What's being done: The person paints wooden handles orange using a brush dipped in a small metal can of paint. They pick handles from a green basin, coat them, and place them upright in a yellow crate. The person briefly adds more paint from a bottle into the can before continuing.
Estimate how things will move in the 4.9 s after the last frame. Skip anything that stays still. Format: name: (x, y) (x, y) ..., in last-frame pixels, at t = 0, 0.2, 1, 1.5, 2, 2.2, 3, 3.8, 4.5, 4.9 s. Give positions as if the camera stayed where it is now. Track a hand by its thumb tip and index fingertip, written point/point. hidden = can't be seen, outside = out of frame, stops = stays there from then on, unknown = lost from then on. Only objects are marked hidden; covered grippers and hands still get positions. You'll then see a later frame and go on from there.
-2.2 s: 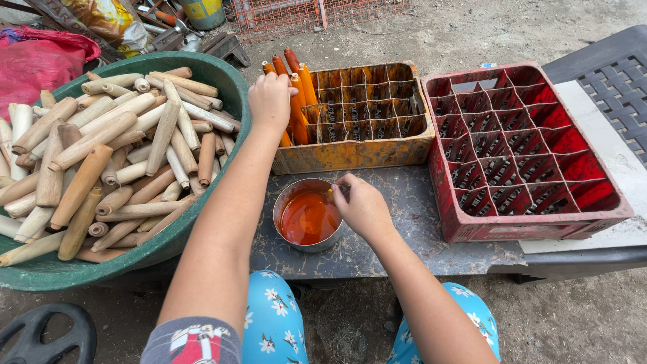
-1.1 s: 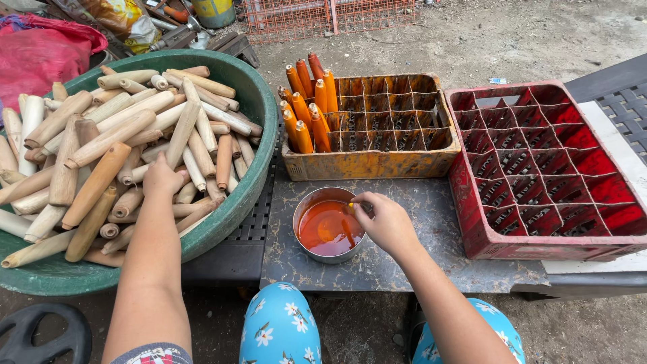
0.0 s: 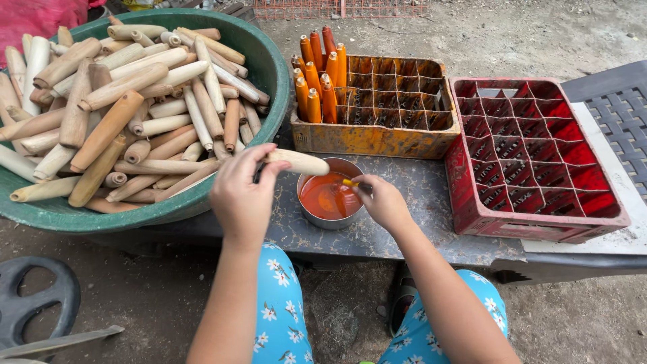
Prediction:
yellow paintbrush: (350, 183) (347, 185) (360, 175) (363, 182) (355, 182) (351, 183) (347, 178) (356, 172) (356, 176) (359, 172)
wooden handle: (296, 162) (310, 176) (315, 183) (312, 182) (311, 182) (310, 180) (316, 183) stops
left hand: (287, 161)/(270, 147) (304, 172)/(289, 161) (303, 171)/(295, 160) (291, 168)/(288, 161) (294, 169)/(288, 156) (297, 171)/(290, 159) (289, 170)/(292, 161) (294, 168)/(293, 160) (306, 169)/(293, 169) (310, 164)/(297, 168)
right hand: (354, 191)/(354, 182) (353, 191)/(352, 183) (382, 168)/(375, 169) (375, 172)/(377, 177) (362, 177)/(365, 178) (361, 173)/(362, 174) (352, 180)/(353, 175) (382, 164)/(374, 166) (366, 172)/(366, 173) (383, 168)/(376, 169)

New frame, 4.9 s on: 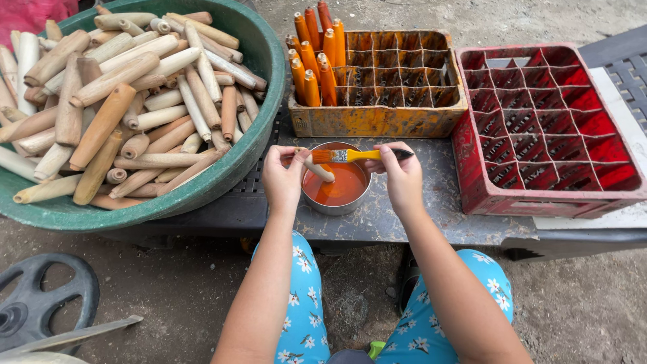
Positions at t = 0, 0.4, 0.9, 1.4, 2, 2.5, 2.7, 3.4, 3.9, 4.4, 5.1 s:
yellow paintbrush: (360, 155) (363, 166) (361, 165) (359, 169) (350, 162) (340, 177) (366, 160) (354, 164) (360, 163) (365, 156) (362, 161)
wooden handle: (317, 169) (317, 162) (322, 169) (316, 165) (308, 164) (297, 158) (308, 163) (310, 160) (309, 167) stops
left hand: (308, 149)/(295, 154) (303, 149)/(295, 142) (302, 151)/(296, 151) (297, 150)/(288, 152) (289, 149)/(279, 155) (272, 149)/(265, 155) (286, 146)/(276, 152) (277, 146)/(274, 154) (271, 157)/(270, 162) (274, 165)/(275, 174) (276, 164)/(279, 176)
right hand: (384, 149)/(378, 151) (372, 162)/(374, 163) (369, 157)/(372, 158) (370, 157)/(371, 159) (354, 169)/(354, 163) (345, 179)/(346, 174) (376, 152)/(374, 153) (363, 161)/(363, 160) (363, 164)/(366, 162) (374, 156)/(374, 153) (367, 163)/(371, 159)

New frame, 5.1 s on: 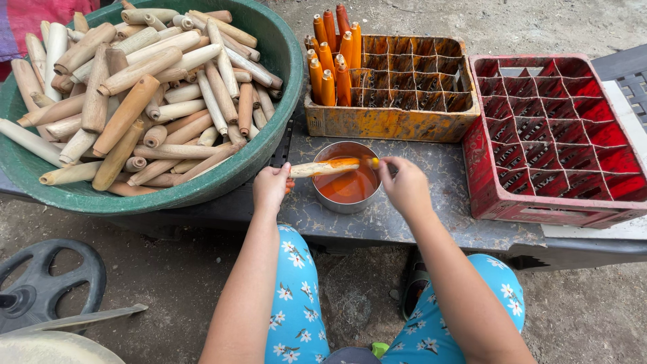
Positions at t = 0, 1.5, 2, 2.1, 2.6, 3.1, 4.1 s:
yellow paintbrush: (373, 163) (372, 163) (349, 167) (352, 168) (368, 176) (333, 177) (378, 158)
left hand: (288, 163)/(289, 174) (285, 160)/(284, 174) (289, 161)/(288, 173) (290, 161)/(289, 173) (285, 160)/(287, 172) (283, 161)/(284, 168) (306, 159)/(299, 154)
right hand: (378, 165)/(382, 161) (382, 161)/(380, 159) (369, 165)/(362, 163) (369, 162)/(364, 161) (373, 172)/(375, 171) (345, 187)/(342, 180) (398, 154)/(390, 153)

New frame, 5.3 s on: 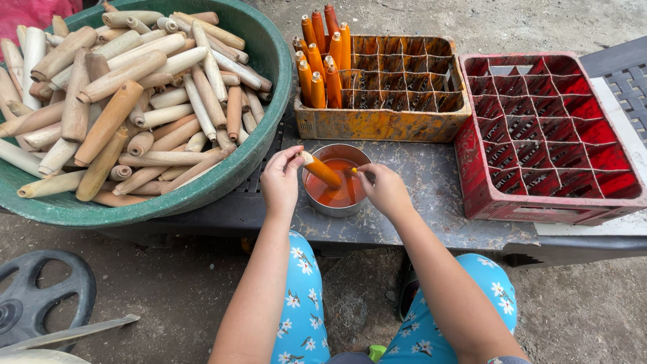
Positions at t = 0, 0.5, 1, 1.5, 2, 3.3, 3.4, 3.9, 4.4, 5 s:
yellow paintbrush: (355, 172) (371, 152) (385, 148) (382, 151) (380, 154) (378, 151) (380, 153) (381, 150) (369, 162) (359, 175)
wooden handle: (321, 171) (324, 169) (332, 163) (335, 163) (331, 163) (332, 167) (331, 166) (332, 166) (329, 167) (325, 172)
left hand: (301, 158)/(299, 147) (306, 156)/(304, 144) (324, 140)/(321, 132) (327, 145)/(322, 138) (324, 143)/(317, 138) (319, 140)/(319, 132) (318, 140)/(318, 131) (320, 140)/(320, 131) (318, 141)/(320, 136) (314, 140)/(316, 134)
right hand: (360, 172)/(360, 167) (398, 147)/(387, 147) (412, 145)/(400, 145) (411, 146)/(399, 147) (405, 148)/(396, 149) (408, 147)/(395, 149) (407, 147)/(396, 148) (410, 147)/(398, 147) (384, 156)/(378, 156) (366, 171)/(368, 169)

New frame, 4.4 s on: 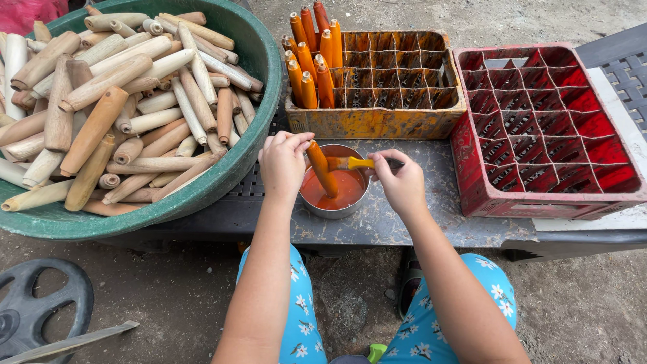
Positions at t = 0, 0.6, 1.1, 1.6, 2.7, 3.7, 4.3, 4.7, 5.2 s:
yellow paintbrush: (362, 163) (353, 176) (369, 148) (366, 153) (364, 168) (358, 173) (357, 177) (358, 175) (363, 153)
wooden handle: (321, 169) (318, 174) (321, 166) (321, 164) (316, 165) (318, 165) (316, 160) (317, 154) (309, 159)
left hand: (309, 142)/(311, 137) (305, 142)/(307, 135) (307, 141)/(308, 127) (308, 142)/(305, 129) (293, 140)/(298, 127) (297, 141)/(300, 122) (302, 142)/(293, 143) (302, 125)/(292, 126) (308, 115)/(288, 127)
right hand: (377, 156)/(371, 156) (359, 172)/(362, 169) (398, 146)/(387, 146) (396, 148)/(384, 149) (378, 155)/(373, 160) (372, 164)/(368, 166) (365, 172)/(367, 172) (365, 169)/(366, 169) (392, 152)/(378, 150)

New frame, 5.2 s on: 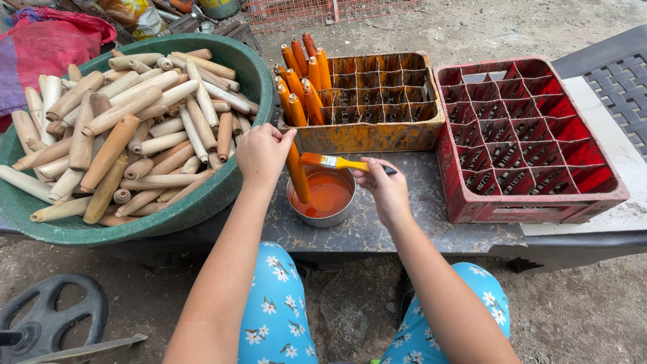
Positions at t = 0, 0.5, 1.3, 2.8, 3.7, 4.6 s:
yellow paintbrush: (347, 164) (348, 188) (341, 188) (341, 181) (345, 175) (338, 184)
wooden handle: (296, 171) (299, 165) (312, 109) (326, 16) (323, 49) (317, 43)
left hand: (293, 132)/(277, 143) (286, 128)/(271, 137) (302, 67)/(283, 75) outside (309, 23)/(307, 21) (196, 123)/(196, 110)
right hand: (372, 161)/(361, 160) (358, 179)/(355, 182) (347, 183)/(349, 183) (336, 179)/(341, 180) (341, 176)/(344, 174) (339, 183)/(343, 179)

